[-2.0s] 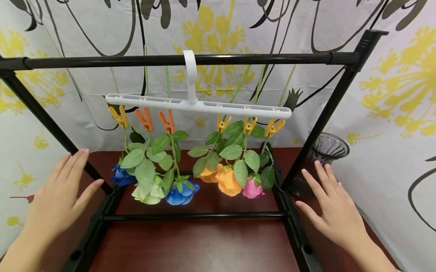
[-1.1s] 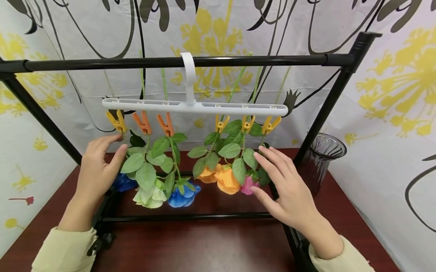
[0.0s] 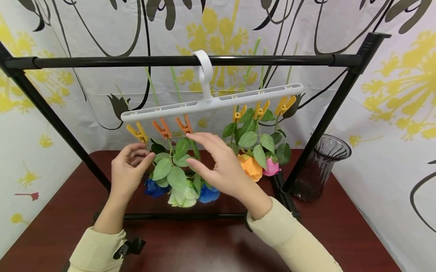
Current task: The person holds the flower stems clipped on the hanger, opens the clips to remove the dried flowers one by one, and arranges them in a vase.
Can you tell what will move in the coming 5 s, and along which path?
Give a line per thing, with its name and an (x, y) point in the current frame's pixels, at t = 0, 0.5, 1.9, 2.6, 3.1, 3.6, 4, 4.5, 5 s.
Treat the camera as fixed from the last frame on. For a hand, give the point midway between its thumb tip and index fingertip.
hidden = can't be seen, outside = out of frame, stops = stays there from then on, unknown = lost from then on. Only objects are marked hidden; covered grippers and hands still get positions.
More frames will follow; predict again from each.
dark blue rose: (151, 162) (159, 171) (172, 175) (148, 175) (157, 184) (169, 190) (145, 193) (184, 190) (215, 188)
white hanger with clips: (210, 103) (216, 102) (239, 103) (241, 103) (243, 106) stops
left hand: (155, 150) (163, 158) (178, 170) (157, 170) (169, 177) (184, 191) (155, 185) (195, 197) (225, 200)
right hand: (190, 149) (159, 149) (158, 154) (160, 152) (175, 158) (229, 179) (237, 189) (240, 203) (234, 204)

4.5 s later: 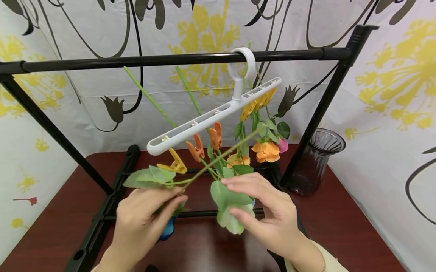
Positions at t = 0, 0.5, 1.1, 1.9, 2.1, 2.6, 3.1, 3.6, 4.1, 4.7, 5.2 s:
dark blue rose: (178, 189) (211, 186) (224, 194) (249, 187) (254, 184) (314, 144) (380, 111) (362, 114) (367, 116) (360, 116) (345, 119)
pale green rose: (225, 189) (225, 189) (225, 189) (225, 189) (216, 179) (212, 185) (208, 179) (206, 176) stops
left hand: (188, 196) (219, 198) (227, 205) (203, 177) (201, 173) (196, 161) (193, 155) (190, 153) stops
right hand: (232, 200) (226, 201) (232, 194) (271, 184) (282, 177) (319, 154) (350, 127) (337, 116) (344, 125) (344, 129) (340, 134)

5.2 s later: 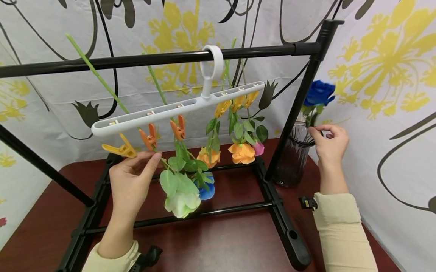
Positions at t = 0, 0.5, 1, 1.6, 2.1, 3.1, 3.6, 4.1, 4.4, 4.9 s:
dark blue rose: (312, 113) (292, 129) stops
pale green rose: (174, 178) (173, 177) (172, 177) (175, 177) (177, 179) (175, 187) (156, 195) (120, 232) (111, 236) (113, 239)
left hand: (163, 154) (164, 154) (164, 155) (167, 156) (169, 157) (166, 160) (155, 181) (126, 217) (118, 240) (121, 244)
right hand: (316, 127) (316, 123) (281, 129) (199, 149) (167, 143) (157, 143) (159, 145) (159, 146) (168, 149) (188, 154)

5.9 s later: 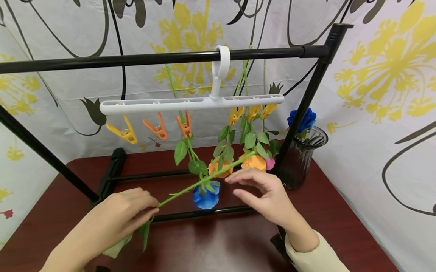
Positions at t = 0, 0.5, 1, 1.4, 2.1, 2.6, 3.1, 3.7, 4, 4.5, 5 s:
pale green rose: (155, 208) (193, 204) (218, 201) (219, 201) (216, 201) (229, 195) (244, 170) (291, 119) (315, 109) (343, 85) (333, 81)
left hand: (164, 214) (195, 212) (218, 207) (223, 205) (219, 187) (201, 154) (195, 147) (193, 143) (196, 142) (198, 146) (197, 147)
right hand: (236, 187) (231, 219) (233, 198) (231, 205) (248, 202) (270, 196) (286, 175) (314, 144) (327, 140) (344, 119) (340, 105)

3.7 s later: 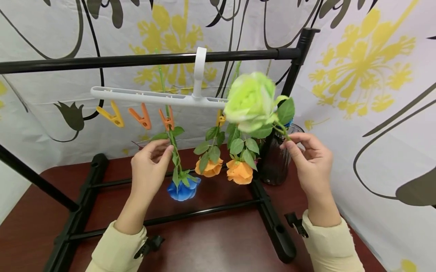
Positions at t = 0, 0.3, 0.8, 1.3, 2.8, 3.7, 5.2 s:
pale green rose: (269, 117) (290, 108) (314, 85) (305, 81) (302, 87) (309, 94) (292, 108)
right hand: (291, 140) (302, 136) (316, 116) (312, 103) (299, 105) (304, 113) (300, 122)

